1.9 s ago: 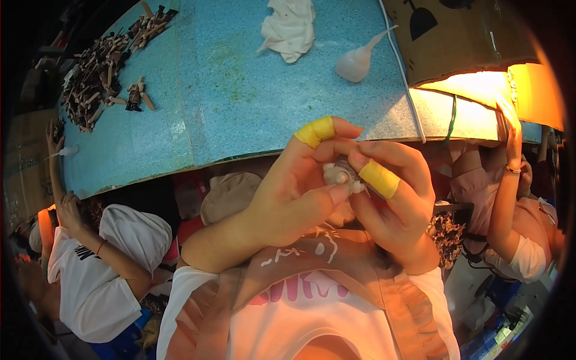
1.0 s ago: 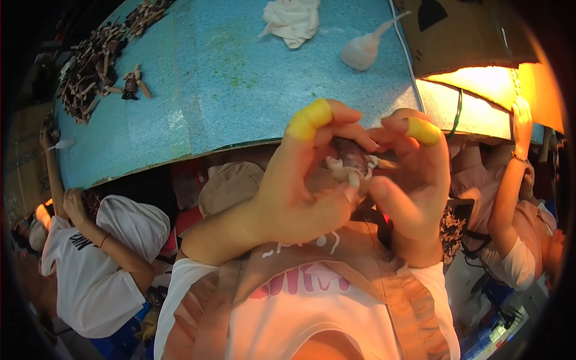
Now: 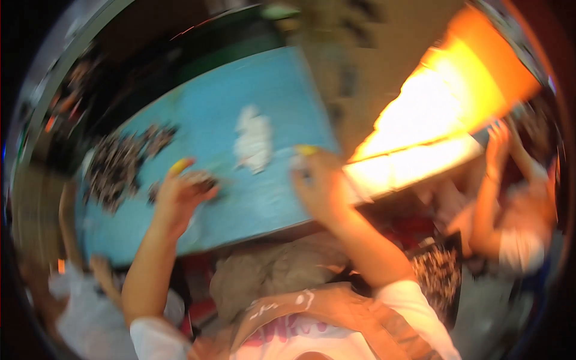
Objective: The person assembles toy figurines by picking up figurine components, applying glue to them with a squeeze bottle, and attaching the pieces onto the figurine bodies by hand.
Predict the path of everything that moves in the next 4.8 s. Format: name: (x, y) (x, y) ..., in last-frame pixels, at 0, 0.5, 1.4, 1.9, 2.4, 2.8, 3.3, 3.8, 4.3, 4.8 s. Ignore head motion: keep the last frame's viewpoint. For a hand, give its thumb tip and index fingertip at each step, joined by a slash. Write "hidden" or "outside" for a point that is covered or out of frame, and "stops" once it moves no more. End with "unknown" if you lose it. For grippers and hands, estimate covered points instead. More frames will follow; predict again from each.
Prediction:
white squeeze glue bottle: (300, 166) (288, 170) (302, 165) (306, 160) (348, 232) (314, 287) (305, 288) (303, 285) (305, 280) (301, 280)
brown toy figurine: (202, 185) (236, 209) (170, 154) (151, 136) stops
brown toy figurine: hidden hidden (159, 135) (180, 149) (258, 212) (263, 222) stops
brown toy figurine: hidden hidden (176, 131) (194, 149) (191, 145) stops
left hand: (183, 172)/(197, 161) (221, 201)/(233, 200) (166, 141)/(157, 129) (175, 150)/(172, 144) (263, 218)/(259, 195) (273, 230)/(261, 212) (271, 229)/(258, 213) (270, 232)/(259, 215) stops
right hand: (298, 170)/(300, 151) (287, 180)/(292, 165) (301, 170)/(303, 153) (304, 168)/(309, 144) (363, 250)/(362, 205) (321, 303)/(334, 295) (317, 303)/(321, 300) (317, 304)/(321, 297) (320, 299)/(325, 288) (317, 301)/(323, 293)

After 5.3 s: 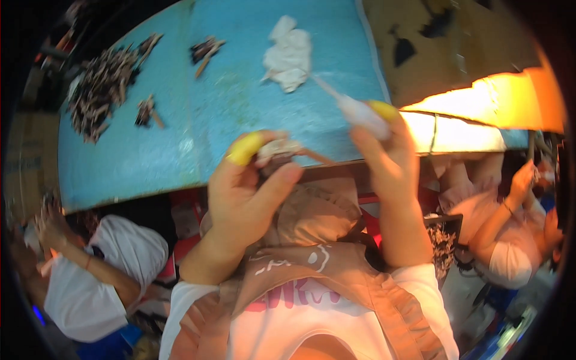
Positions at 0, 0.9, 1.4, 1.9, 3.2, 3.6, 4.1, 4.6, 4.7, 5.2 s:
white squeeze glue bottle: (364, 117) (342, 90) stops
brown toy figurine: (278, 155) (291, 155) (310, 165) (342, 180) (345, 188) (340, 197) (344, 186) (352, 194) (353, 196) (350, 189)
small beige collar piece: hidden hidden hidden (371, 168) (352, 195) (345, 204) (353, 185) (362, 196) (362, 199) (363, 189)
left hand: (293, 171)/(279, 131) (287, 162)/(290, 132) (311, 178)/(307, 138) (340, 201)/(340, 168) (338, 205)/(349, 169) (332, 208)/(346, 176) (334, 187)/(346, 169) (349, 217)/(356, 172) (347, 219)/(356, 175) (347, 209)/(353, 173)
right hand: (356, 131)/(367, 105) (440, 70)/(439, 65) (457, 125)/(446, 107) (369, 179)/(381, 159) (359, 201)/(365, 181) (353, 201)/(358, 185) (367, 200)/(380, 177) (357, 215)/(373, 180) (357, 217)/(369, 184) (364, 200)/(376, 185)

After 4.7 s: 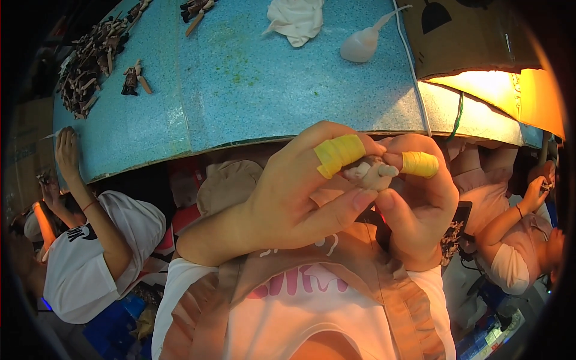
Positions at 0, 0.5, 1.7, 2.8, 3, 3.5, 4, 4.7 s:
white squeeze glue bottle: (360, 45) (360, 45) (360, 45) (360, 45) (360, 45) (360, 45) (360, 45) (374, 55)
brown toy figurine: (370, 172) (367, 162) (371, 169) (345, 174) (344, 178) (345, 175) (264, 112) hidden
brown toy figurine: (196, 9) (196, 9) (196, 9) (196, 9) (196, 9) (196, 9) (196, 9) (216, 9)
small beige collar piece: (381, 175) (383, 163) (380, 144) (338, 176) (337, 180) (338, 177) (254, 112) hidden
left hand: (361, 199)/(376, 145) (362, 186)/(371, 142) (377, 220)/(372, 118) (338, 188)/(351, 115) (341, 197)/(353, 113) (353, 192)/(353, 113) (260, 121)/(257, 68) (219, 15)/(203, 2)
right hand: (373, 198)/(390, 158) (383, 178)/(400, 160) (360, 217)/(393, 137) (366, 185)/(364, 154) (363, 185)/(365, 156) (362, 184)/(364, 152) (371, 84)/(400, 49) (370, 66)/(380, 42)

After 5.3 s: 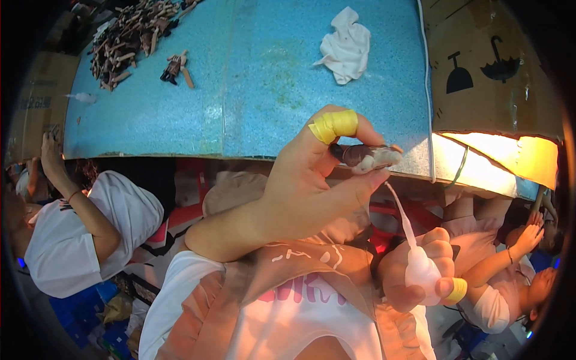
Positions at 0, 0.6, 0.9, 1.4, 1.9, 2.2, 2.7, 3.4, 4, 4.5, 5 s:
white squeeze glue bottle: (421, 272) (407, 272) (405, 272) (413, 271) (422, 260) (415, 263) (441, 171) (398, 102) stops
brown toy figurine: (367, 157) (366, 158) (366, 158) (367, 158) (360, 157) (362, 157) (357, 148) (334, 151) (362, 154) (380, 190) (377, 191)
small beige collar piece: hidden hidden hidden hidden hidden hidden hidden hidden (455, 169) (413, 188) (401, 194)
left hand: (373, 183)/(376, 138) (360, 181)/(366, 147) (361, 179)/(368, 146) (362, 177)/(366, 144) (366, 178)/(372, 138) (368, 178)/(372, 132) (365, 174)/(363, 126) (344, 170)/(340, 121) (366, 179)/(373, 136) (371, 208)/(384, 175) (371, 208)/(388, 174)
right hand: (413, 290)/(439, 280) (407, 295)/(413, 291) (403, 288)/(415, 293) (407, 288)/(421, 288) (419, 283)/(430, 279) (412, 287)/(428, 281) (437, 176)/(439, 145) (481, 112)/(483, 113) (466, 180)/(462, 160) (401, 198)/(421, 182) (388, 206)/(412, 196)

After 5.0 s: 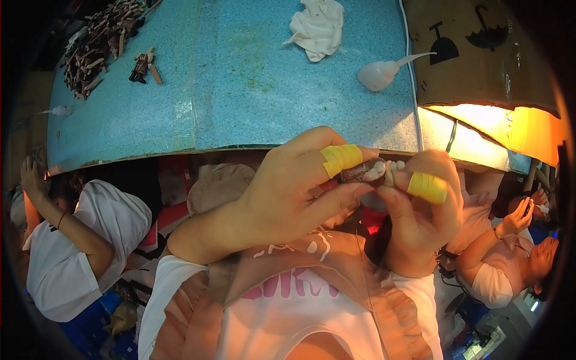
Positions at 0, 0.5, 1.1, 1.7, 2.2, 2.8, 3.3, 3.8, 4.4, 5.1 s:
brown toy figurine: (363, 172) (372, 175) (365, 186) (359, 185) (360, 173) (366, 173) (370, 171) (354, 184) (338, 180) outside
small beige collar piece: (389, 174) (391, 182) (373, 194) (363, 194) (371, 174) (378, 151) (384, 151) (355, 186) (334, 181) hidden
left hand: (357, 191)/(373, 153) (362, 188)/(382, 155) (351, 206)/(372, 163) (345, 194)/(373, 164) (353, 181)/(371, 149) (365, 221)/(368, 139) (360, 225)/(367, 138) (363, 196)/(359, 116) (346, 193)/(357, 117) outside
right hand: (375, 188)/(401, 176) (373, 192)/(400, 191) (364, 194)/(382, 195) (367, 193)/(381, 180) (370, 193)/(389, 167) (356, 221)/(384, 148) (352, 225)/(385, 148) (360, 185)/(373, 159) (349, 185)/(360, 158) (370, 75)/(385, 50)

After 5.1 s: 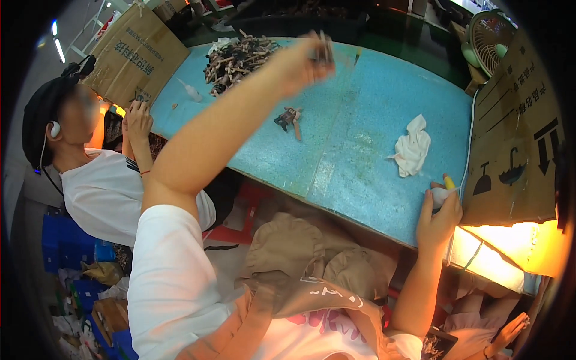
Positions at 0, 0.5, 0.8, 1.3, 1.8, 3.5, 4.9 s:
white squeeze glue bottle: (440, 196) (449, 201) (441, 262) (411, 298) (411, 293) (419, 290) (437, 198)
brown toy figurine: (321, 51) (313, 64) (313, 64) hidden hidden hidden hidden
brown toy figurine: (288, 119) (293, 122) (372, 184) (393, 219) hidden (392, 215) (399, 223)
left hand: (319, 36)/(329, 48) (302, 128)/(294, 119) (379, 194)/(384, 178) (393, 239)/(404, 212) unknown
right hand: (432, 194)/(447, 178) (442, 205)/(459, 191) (438, 273)/(457, 248) (403, 315)/(419, 316) (404, 315)/(416, 318) (411, 317)/(420, 312) (490, 218)/(490, 215)

